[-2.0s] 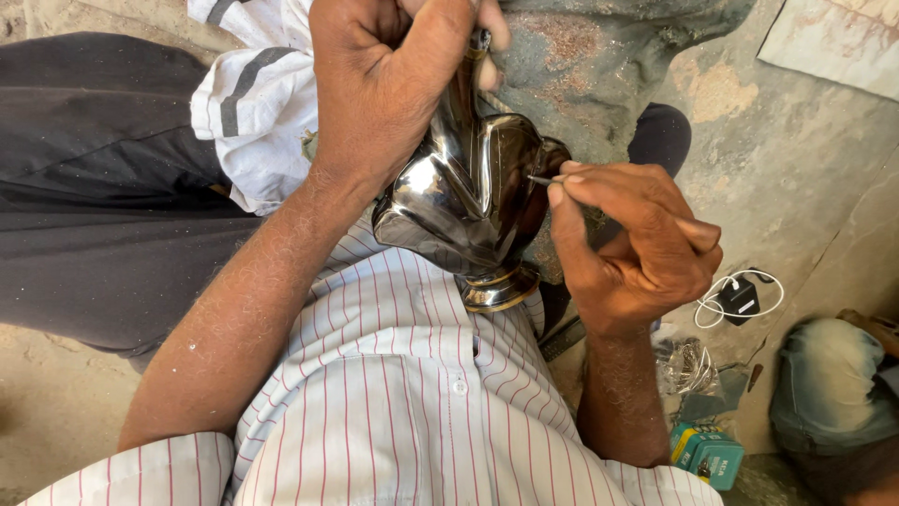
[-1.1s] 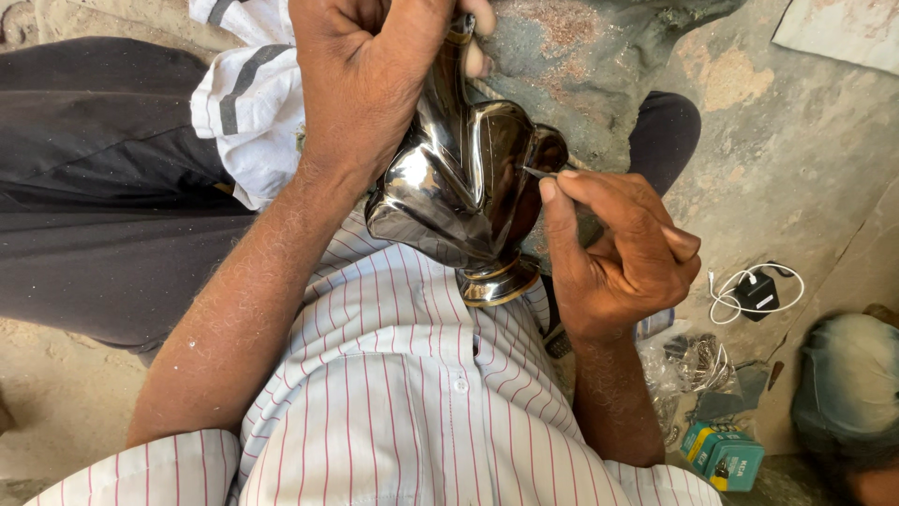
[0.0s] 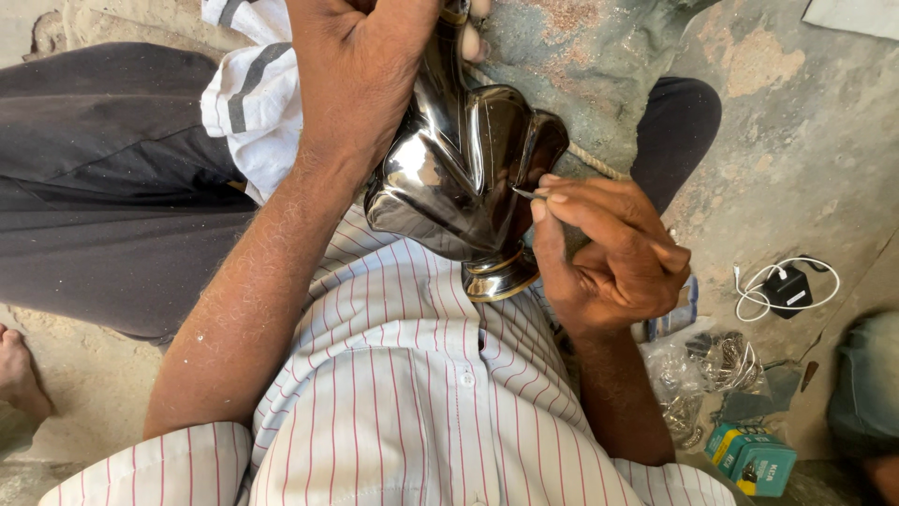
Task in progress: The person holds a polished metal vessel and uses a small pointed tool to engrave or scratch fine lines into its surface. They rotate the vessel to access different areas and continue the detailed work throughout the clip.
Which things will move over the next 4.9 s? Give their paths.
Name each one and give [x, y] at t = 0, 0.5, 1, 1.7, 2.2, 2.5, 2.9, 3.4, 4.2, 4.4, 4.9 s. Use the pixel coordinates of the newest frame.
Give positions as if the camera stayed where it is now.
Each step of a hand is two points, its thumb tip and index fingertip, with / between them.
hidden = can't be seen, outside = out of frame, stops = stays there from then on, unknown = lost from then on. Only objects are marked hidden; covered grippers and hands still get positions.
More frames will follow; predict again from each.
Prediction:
small pointed engraving tool: [535, 195] [579, 194] [534, 197] [528, 195] [524, 209] [520, 220] [516, 229] [519, 224] [575, 152] [589, 175] [597, 168]
left hand: outside/[455, 15] outside outside/[451, 8] outside/[422, 15] outside/[426, 15] outside/[422, 10] outside/[421, 13] outside outside outside outside
right hand: [539, 201]/[561, 200] [590, 198]/[604, 201] [537, 204]/[554, 203] [531, 204]/[550, 202] [526, 212]/[546, 213] [520, 223]/[540, 228] [516, 235]/[533, 236] [523, 228]/[538, 229] [593, 149]/[621, 138] [602, 179]/[635, 171] [577, 164]/[607, 155]

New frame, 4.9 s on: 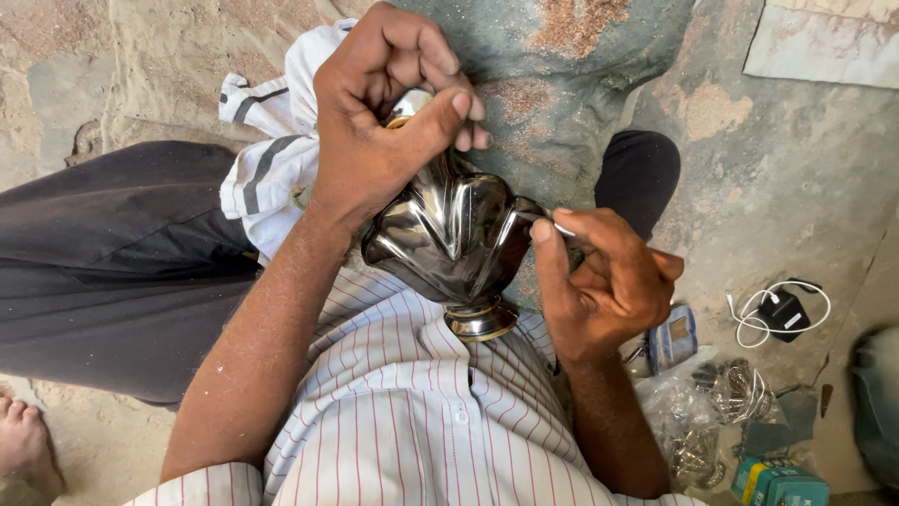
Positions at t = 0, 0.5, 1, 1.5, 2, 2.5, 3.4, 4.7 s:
small pointed engraving tool: [562, 229] [548, 211] [547, 208] [550, 208] [555, 220] [546, 206] [543, 205] [532, 223]
left hand: [462, 88]/[441, 67] [468, 99]/[445, 91] [474, 90]/[458, 80] [477, 89]/[464, 79] [477, 82]/[470, 78] [480, 76]/[474, 73] [482, 77]/[474, 65] [474, 76]/[474, 90]
right hand: [545, 226]/[568, 218] [561, 204]/[585, 200] [557, 213]/[575, 203] [561, 213]/[578, 202] [556, 226]/[576, 216] [554, 209]/[571, 201] [551, 212]/[571, 205] [538, 231]/[558, 226]

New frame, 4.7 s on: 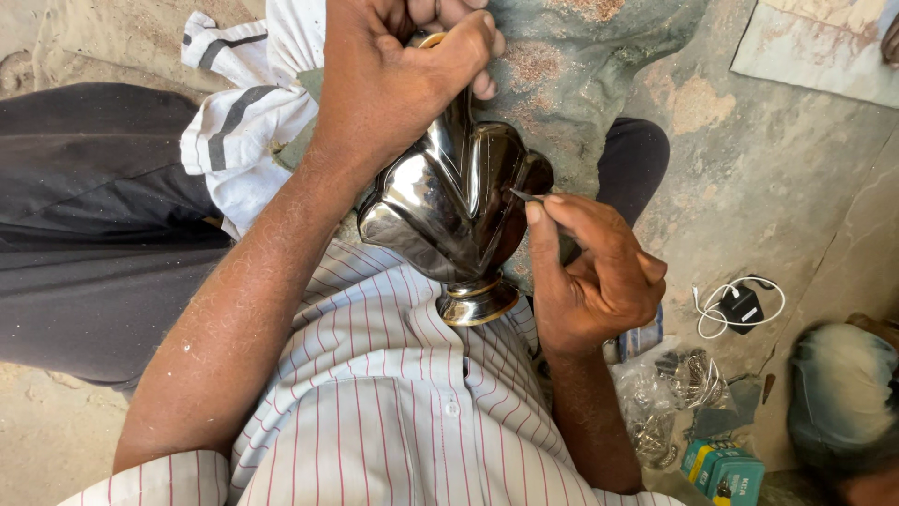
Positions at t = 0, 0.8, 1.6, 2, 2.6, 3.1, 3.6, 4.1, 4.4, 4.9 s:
small pointed engraving tool: [531, 198] [528, 192] [516, 213] [511, 225] [507, 238] [504, 246] [498, 257] [492, 266] [541, 245] [563, 181]
left hand: [482, 27]/[481, 44] [482, 15]/[482, 40] [483, 14]/[492, 36] [482, 20]/[490, 38] [482, 25]/[494, 50] [488, 19]/[497, 45] [489, 19]/[496, 45] [483, 21]/[488, 42] [482, 17]/[479, 25] [487, 15]/outside
right hand: [536, 207]/[559, 201] [535, 199]/[556, 194] [524, 218]/[545, 217] [518, 226]/[536, 230] [512, 242]/[532, 244] [510, 252]/[527, 253] [502, 266]/[517, 264] [495, 274]/[508, 272] [545, 247]/[560, 249] [564, 189]/[592, 185]

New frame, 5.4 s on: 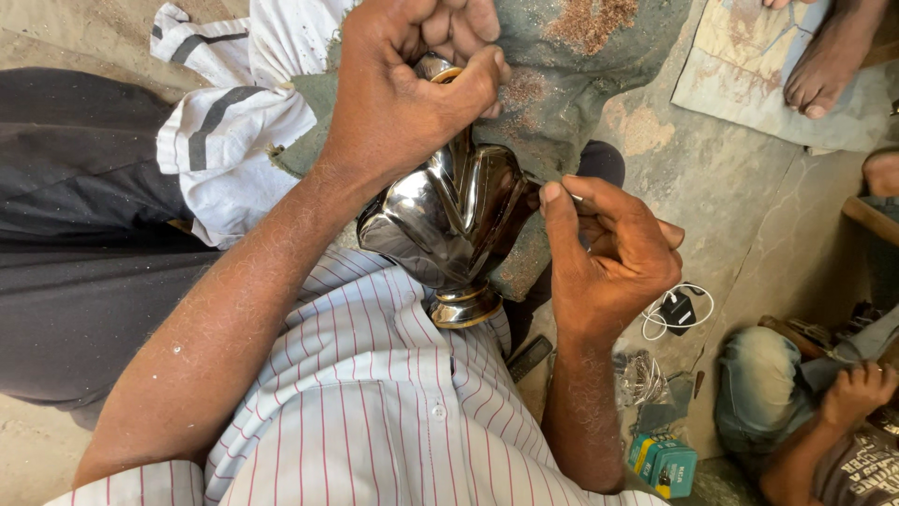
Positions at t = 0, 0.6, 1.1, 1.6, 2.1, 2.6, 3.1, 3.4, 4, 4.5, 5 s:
small pointed engraving tool: [559, 191] [550, 191] [538, 203] [541, 211] [531, 211] [531, 206] [531, 204] [532, 202] [529, 203] [526, 209] [520, 212]
left hand: [494, 50]/[487, 35] [497, 47]/[485, 41] [496, 48]/[490, 74] [497, 43]/[487, 68] [482, 43]/[485, 66] [480, 41]/[483, 64] [481, 45]/[479, 27] [488, 48]/[481, 31] [487, 43]/[481, 28] stops
right hand: [553, 184]/[574, 178] [551, 189]/[574, 187] [543, 203]/[563, 203] [545, 211]/[565, 209] [534, 215]/[554, 210] [536, 213]/[556, 207] [533, 208]/[553, 205] [535, 206]/[554, 200] [534, 207]/[554, 204] [529, 214]/[551, 214] [525, 219]/[545, 218]

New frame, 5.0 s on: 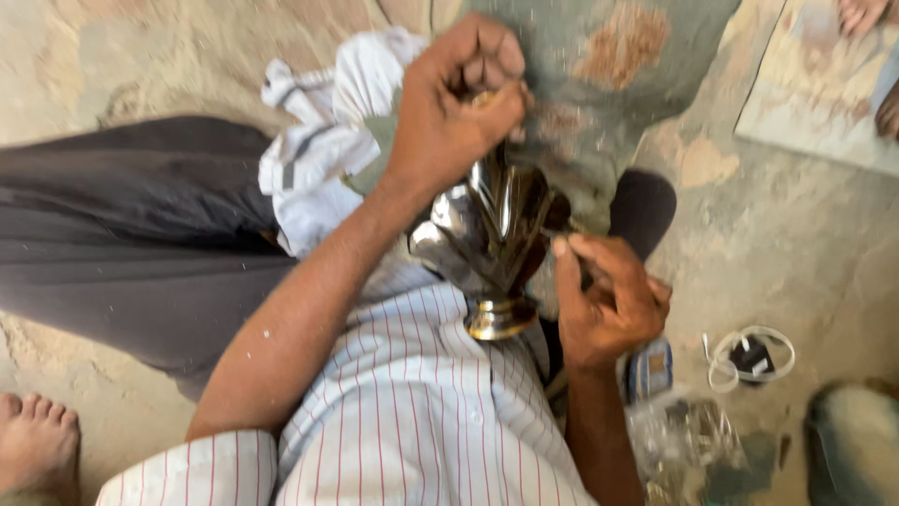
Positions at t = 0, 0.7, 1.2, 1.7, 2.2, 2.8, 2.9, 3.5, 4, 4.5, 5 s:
small pointed engraving tool: [558, 235] [555, 233] [557, 240] [553, 254] [551, 265] [544, 274] [545, 275] [538, 278] [528, 282] [520, 289] [570, 211]
left hand: [517, 87]/[516, 70] [523, 87]/[516, 74] [530, 85]/[523, 67] [533, 81]/[526, 70] [536, 80]/[529, 80] [538, 82]/[529, 102] [535, 81]/[526, 96] [534, 82]/[527, 64] [522, 84]/[519, 68] [524, 82]/[518, 64] [513, 91]/[509, 78]
right hand: [563, 242]/[582, 241] [556, 241]/[575, 235] [559, 248]/[578, 251] [559, 259]/[575, 260] [554, 270]/[571, 271] [547, 277]/[561, 280] [548, 280]/[560, 284] [537, 283]/[552, 287] [531, 288]/[544, 290] [515, 295]/[530, 294] [576, 219]/[593, 216]

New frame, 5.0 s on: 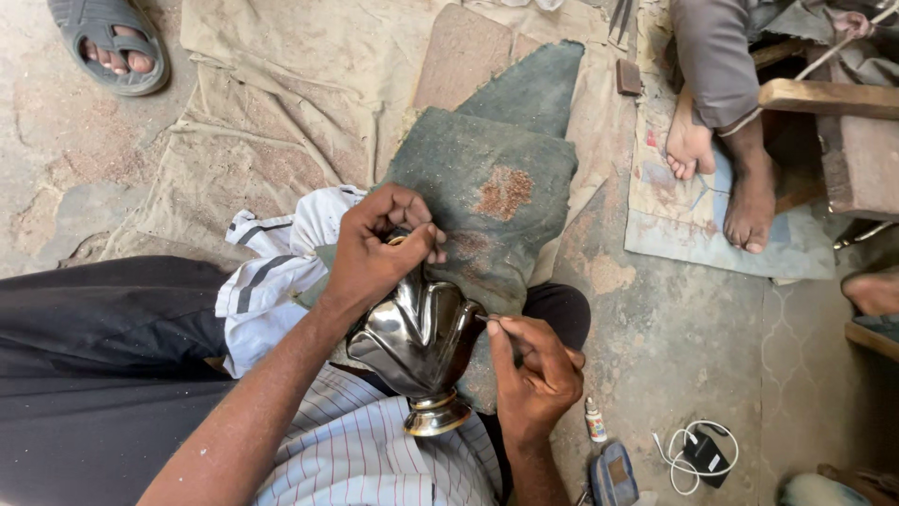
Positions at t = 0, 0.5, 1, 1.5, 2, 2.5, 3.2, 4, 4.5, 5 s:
small pointed engraving tool: [489, 319] [492, 317] [490, 321] [489, 335] [490, 331] [484, 340] [475, 360] [469, 384] [461, 394] [473, 395]
right hand: [495, 326]/[507, 322] [498, 323]/[511, 316] [496, 328]/[508, 320] [496, 344]/[507, 335] [496, 339]/[509, 328] [492, 348]/[505, 342] [482, 368]/[494, 363] [473, 390]/[483, 386] [467, 397]/[477, 396] [481, 397]/[489, 397]

